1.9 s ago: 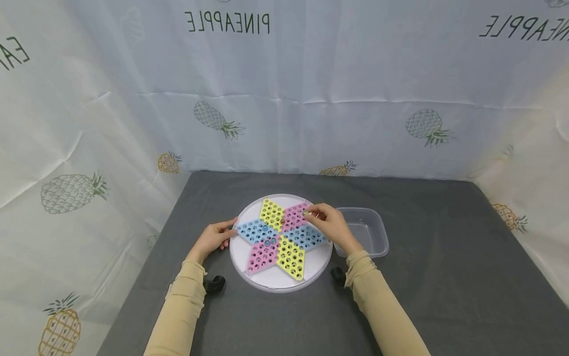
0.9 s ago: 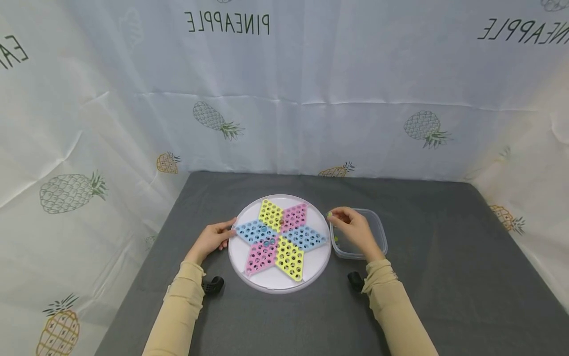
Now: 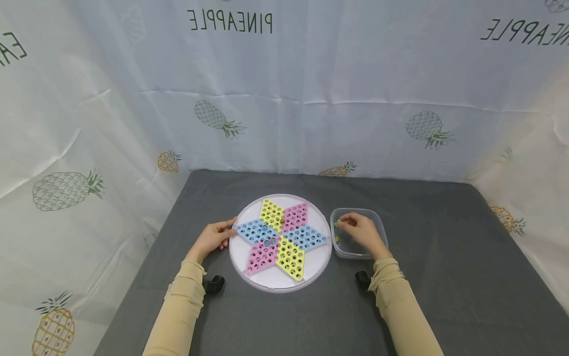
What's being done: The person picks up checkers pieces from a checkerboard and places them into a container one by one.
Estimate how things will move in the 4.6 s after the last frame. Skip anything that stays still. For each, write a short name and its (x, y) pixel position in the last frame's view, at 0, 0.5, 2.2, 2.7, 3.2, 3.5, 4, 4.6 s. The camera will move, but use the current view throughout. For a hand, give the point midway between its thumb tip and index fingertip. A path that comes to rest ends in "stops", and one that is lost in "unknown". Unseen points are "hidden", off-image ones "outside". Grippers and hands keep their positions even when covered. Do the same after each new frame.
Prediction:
right hand: (340, 224) (339, 227) (337, 216) (326, 217) (308, 220) (296, 225) (282, 233) (274, 243)

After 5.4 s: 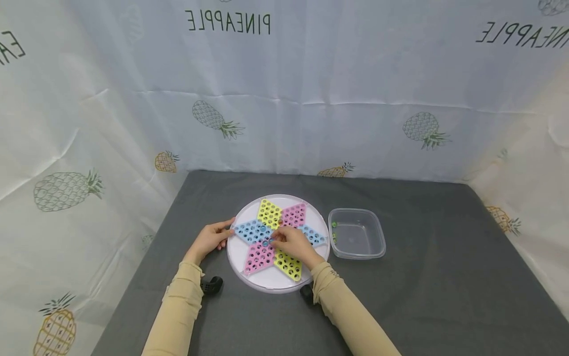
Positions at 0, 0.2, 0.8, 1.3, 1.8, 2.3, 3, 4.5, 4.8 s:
blue glass marble: (271, 241) (271, 241) (271, 241) (272, 239) (282, 230) (299, 225) (321, 218) (334, 226) (335, 228)
right hand: (269, 244) (269, 244) (270, 242) (274, 238) (282, 233) (299, 227) (323, 221) (336, 225) (337, 223)

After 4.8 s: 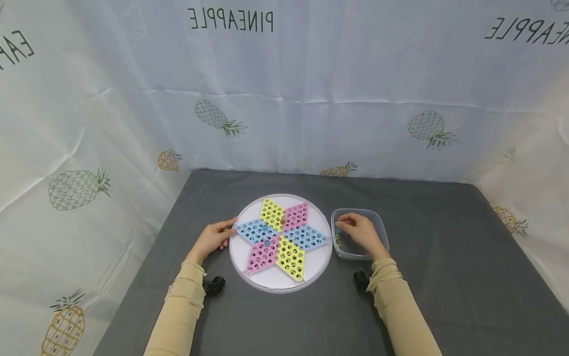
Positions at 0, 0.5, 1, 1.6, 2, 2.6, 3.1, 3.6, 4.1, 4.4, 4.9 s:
right hand: (339, 223) (339, 219) (334, 214) (310, 220) (290, 227) (271, 237) (266, 243) stops

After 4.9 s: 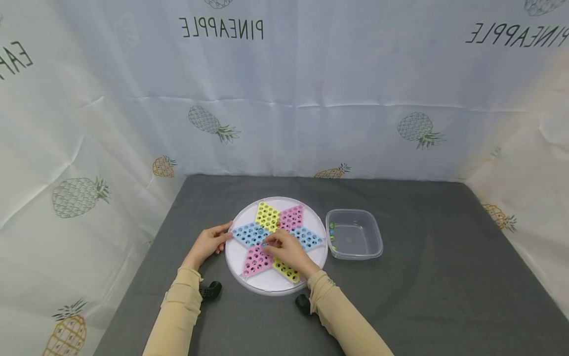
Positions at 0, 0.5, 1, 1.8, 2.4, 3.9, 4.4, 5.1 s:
blue glass marble: (264, 244) (272, 239) (283, 232) (315, 221) (330, 217) (340, 223) (368, 254) (368, 254)
right hand: (261, 249) (271, 242) (284, 236) (316, 224) (331, 219) (343, 221) (344, 218) (337, 212)

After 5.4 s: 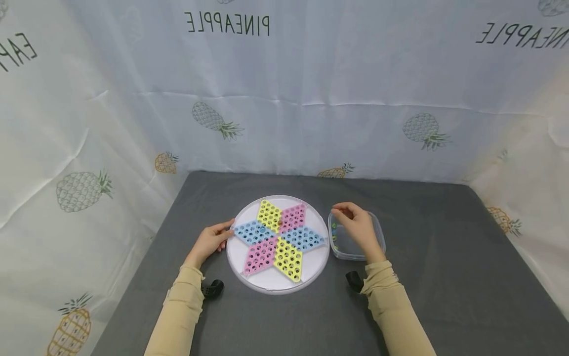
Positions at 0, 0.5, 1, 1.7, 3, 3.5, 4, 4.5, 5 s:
red glass marble: (280, 223) (280, 223) (280, 223) (280, 223) (280, 223) (280, 224) (285, 222) (306, 221) (324, 222)
right hand: (334, 210) (311, 210) (289, 213) (280, 222) (279, 226) (278, 226) (284, 227) (305, 225) (324, 224)

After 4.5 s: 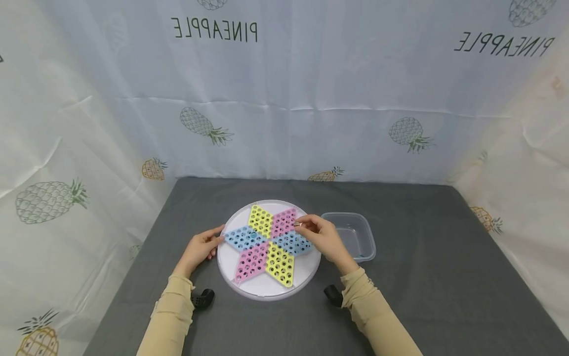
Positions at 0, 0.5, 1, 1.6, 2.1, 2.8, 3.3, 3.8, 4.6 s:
red glass marble: (296, 223) (314, 224) (330, 225) (330, 230) (327, 237) stops
right hand: (295, 228) (314, 227) (331, 228) (331, 233) (328, 240) (327, 244) (327, 242) (323, 233) (288, 218)

